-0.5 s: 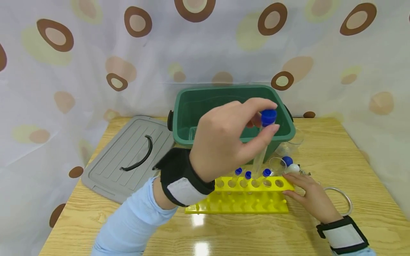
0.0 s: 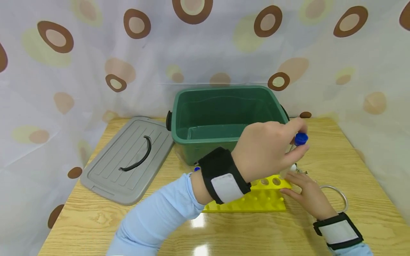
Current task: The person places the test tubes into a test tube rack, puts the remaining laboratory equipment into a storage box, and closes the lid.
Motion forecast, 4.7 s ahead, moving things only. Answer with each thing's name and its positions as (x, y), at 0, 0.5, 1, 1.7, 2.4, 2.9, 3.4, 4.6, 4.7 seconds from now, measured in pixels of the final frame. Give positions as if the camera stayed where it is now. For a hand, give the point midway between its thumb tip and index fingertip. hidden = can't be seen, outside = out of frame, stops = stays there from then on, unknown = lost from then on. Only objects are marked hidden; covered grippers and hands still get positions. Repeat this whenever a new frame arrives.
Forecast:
clear test tube with blue cap: (291, 156) (282, 159) (280, 159) (278, 164) hidden hidden hidden (267, 179) (267, 179)
left hand: (304, 139) (291, 150) (287, 157) (284, 163) (276, 164) (280, 172) (281, 166) (195, 172) (193, 171)

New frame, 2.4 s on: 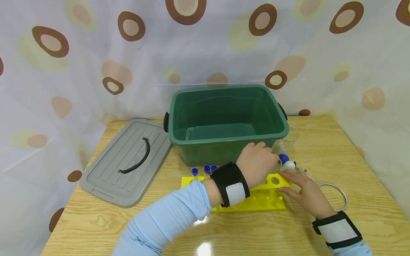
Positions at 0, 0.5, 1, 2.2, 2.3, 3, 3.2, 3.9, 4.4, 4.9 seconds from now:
clear test tube with blue cap: hidden hidden hidden (190, 174) (190, 175) (177, 152) (173, 158) (157, 161) (159, 156) (185, 156)
left hand: (274, 163) (277, 171) (278, 165) (193, 173) (192, 171) (183, 154) (181, 154) (166, 150) (167, 145) (191, 135)

